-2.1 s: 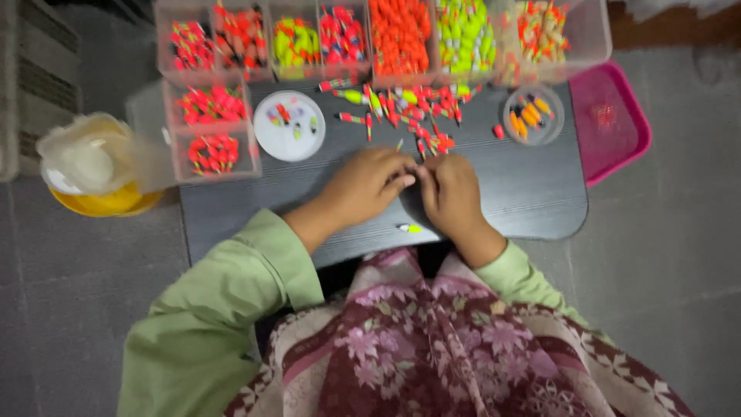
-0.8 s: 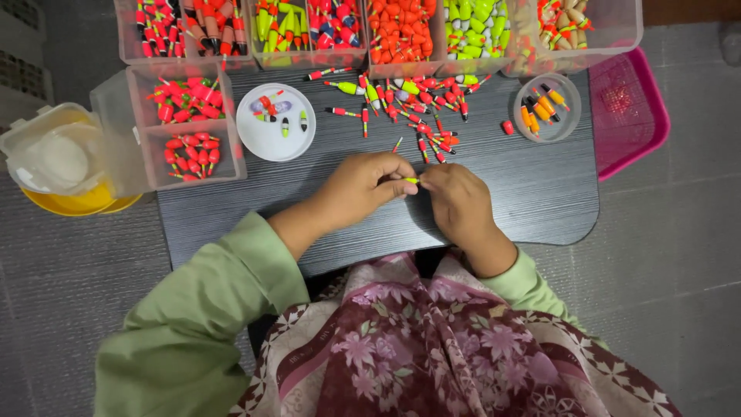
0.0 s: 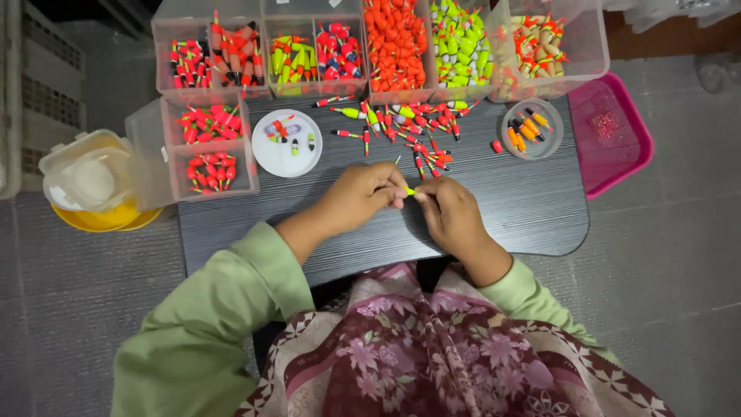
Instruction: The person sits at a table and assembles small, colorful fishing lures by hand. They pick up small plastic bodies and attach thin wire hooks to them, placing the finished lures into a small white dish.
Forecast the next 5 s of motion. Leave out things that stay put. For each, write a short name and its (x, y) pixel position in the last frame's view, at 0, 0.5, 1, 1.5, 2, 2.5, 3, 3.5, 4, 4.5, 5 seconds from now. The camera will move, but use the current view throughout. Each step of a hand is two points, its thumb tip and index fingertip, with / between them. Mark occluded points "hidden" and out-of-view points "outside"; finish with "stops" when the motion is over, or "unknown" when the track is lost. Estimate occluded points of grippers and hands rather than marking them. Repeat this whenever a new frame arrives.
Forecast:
small yellow float with black tip: (409, 192) (401, 185) (422, 153) hidden hidden hidden hidden hidden hidden hidden hidden
yellow and white float: (350, 112) (350, 112) (350, 112) (350, 112) (350, 112) (350, 119) (396, 121) (395, 133) stops
left hand: (403, 192)/(404, 193) (404, 192)/(403, 178) (399, 179)/(397, 161) (393, 178)/(398, 174) (420, 283)/(486, 274) (443, 316)/(503, 236) (421, 157)/(403, 112) (381, 138)/(382, 136) (384, 142)/(382, 146) (374, 135)/(379, 146) (374, 134)/(377, 143)
right hand: (417, 193)/(418, 190) (414, 189)/(411, 184) (434, 157)/(435, 159) (419, 127)/(422, 118) (354, 138)/(355, 123) (358, 130)/(362, 117) (399, 137)/(406, 122) (405, 136)/(407, 125) (399, 138)/(396, 131) (394, 144)/(393, 129) (391, 142)/(393, 129)

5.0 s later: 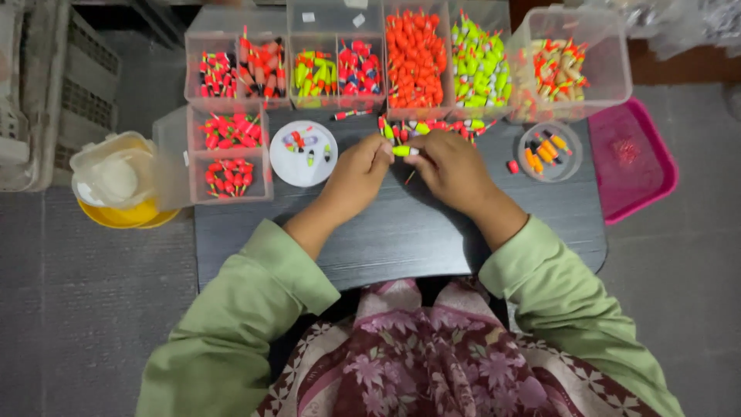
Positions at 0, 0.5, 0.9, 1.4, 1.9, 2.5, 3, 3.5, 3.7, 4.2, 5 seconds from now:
yellow and white float: (388, 132) (388, 132) (388, 132) (388, 132) (381, 131) (370, 147) (383, 133) (385, 136) stops
left hand: (387, 148)/(390, 157) (388, 145)/(391, 157) (388, 146)/(392, 159) (373, 141)/(381, 127) (367, 137)/(372, 122) (359, 147)/(355, 144) (365, 135)/(362, 134) (371, 137)/(369, 137) (375, 143)/(373, 142) (372, 138)/(371, 139) (378, 144)/(375, 148)
right hand: (405, 156)/(407, 144) (404, 162)/(406, 141) (403, 158)/(405, 139) (482, 101)/(486, 79) (385, 140)/(396, 133) (377, 150)/(379, 141) (388, 142)/(383, 127) (386, 141)/(386, 129) (393, 137)/(391, 136) (390, 142)/(392, 132) (394, 139)/(396, 142)

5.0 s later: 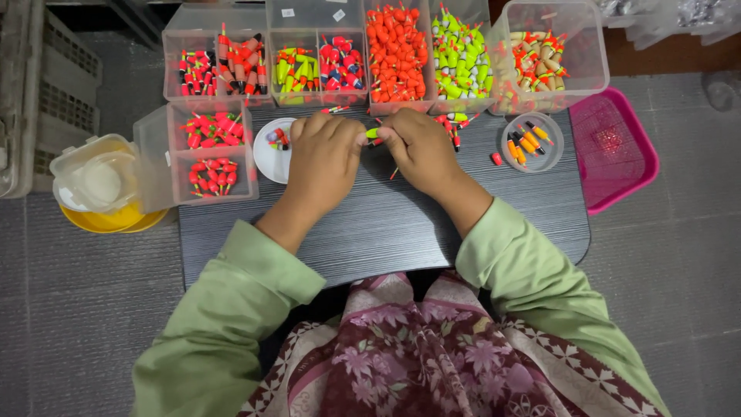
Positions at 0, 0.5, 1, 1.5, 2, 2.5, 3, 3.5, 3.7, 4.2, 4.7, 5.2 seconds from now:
slim red and black float: hidden hidden hidden hidden hidden (370, 145) (372, 140) (373, 140) (372, 139) (375, 138) (377, 139) (177, 62)
left hand: (363, 136)/(361, 140) (360, 132)/(358, 137) (366, 136)/(363, 142) (362, 132)/(357, 142) (343, 162)/(334, 143) (373, 151)/(365, 143) (374, 143)/(368, 134) (369, 138)/(371, 131) (371, 140)/(368, 134) (370, 140)/(370, 131) (371, 141)/(371, 133) (177, 88)/(171, 64)
right hand: (380, 131)/(381, 134) (372, 140)/(375, 127) (381, 135)/(380, 135) (370, 141)/(371, 130) (449, 90)/(458, 67) (376, 143)/(377, 145) (382, 142)/(379, 145) (382, 138)/(381, 143) (381, 137)/(380, 145) (384, 135)/(385, 140) (385, 135)/(388, 142) (381, 144)/(380, 130)

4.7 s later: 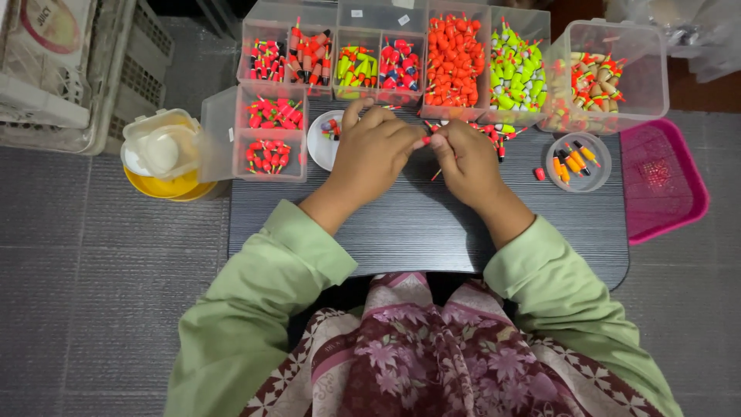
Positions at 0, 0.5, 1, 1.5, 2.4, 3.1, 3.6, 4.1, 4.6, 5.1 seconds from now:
slim red and black float: (427, 140) (255, 49) hidden hidden hidden hidden hidden hidden hidden hidden
left hand: (422, 141)/(422, 134) (250, 72)/(249, 50) (405, 135)/(409, 117) (416, 143)/(414, 139) (425, 144)/(421, 137) (426, 142)/(424, 136) (425, 144)/(421, 137) (428, 146)/(420, 137) (294, 68)/(295, 56) (357, 117)/(375, 106)
right hand: (436, 137)/(436, 144) (428, 146)/(428, 132) (428, 151)/(437, 142) (426, 143)/(423, 141) (436, 137)/(432, 151) (432, 140)/(431, 152) (431, 140)/(430, 150) (433, 140)/(434, 147) (419, 145)/(427, 137) (422, 142)/(429, 138)

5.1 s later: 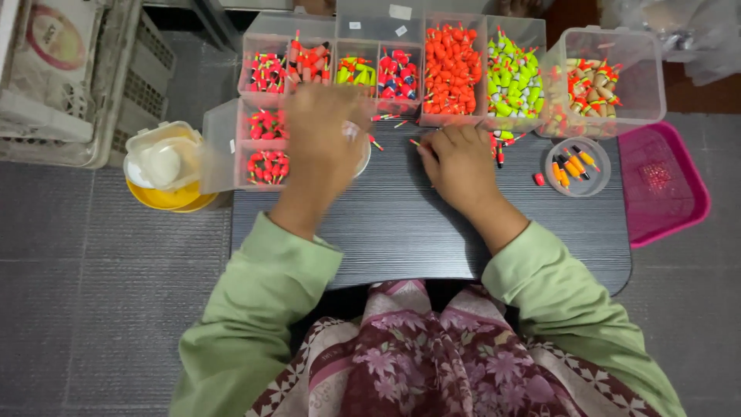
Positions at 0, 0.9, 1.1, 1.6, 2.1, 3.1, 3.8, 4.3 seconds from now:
left hand: (355, 125)/(372, 114) (413, 148)/(412, 144) (416, 151)/(412, 146) (415, 149)/(410, 146) (421, 153)/(416, 150) (285, 82)/(288, 88) (403, 141)/(409, 117) (411, 149)/(413, 140)
right hand: (420, 148)/(428, 145) (421, 151)/(423, 144) (424, 149)/(428, 147) (424, 152)/(424, 145) (432, 149)/(434, 152) (468, 116)/(466, 115) (427, 141)/(428, 127) (422, 149)/(425, 139)

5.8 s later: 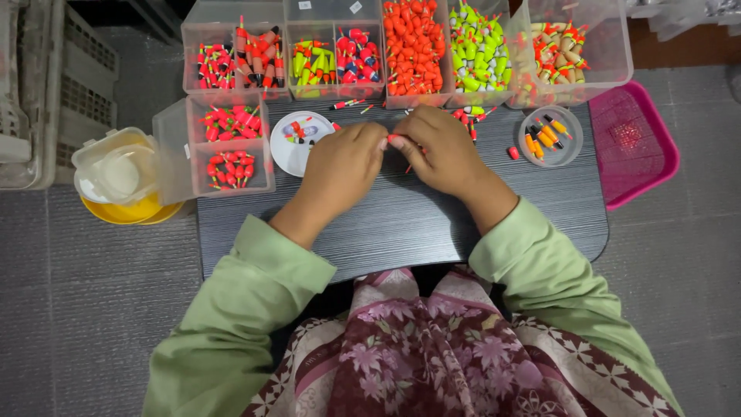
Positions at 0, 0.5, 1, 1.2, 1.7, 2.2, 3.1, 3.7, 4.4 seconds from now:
round red float: (393, 138) (393, 137) (303, 138) hidden hidden hidden hidden hidden hidden
left hand: (383, 143)/(382, 138) (382, 145)/(381, 138) (285, 149)/(286, 156) (227, 170)/(225, 175) (378, 137)/(373, 139) (387, 144)/(385, 134) (397, 145)/(392, 134) (388, 146)/(390, 141) (380, 146)/(382, 132)
right hand: (395, 140)/(394, 136) (393, 141)/(392, 136) (443, 93)/(442, 102) (434, 126)/(435, 119) (392, 149)/(390, 135) (406, 135)/(387, 115) (403, 135)/(381, 112) (408, 138)/(385, 118) (404, 133)/(386, 107)

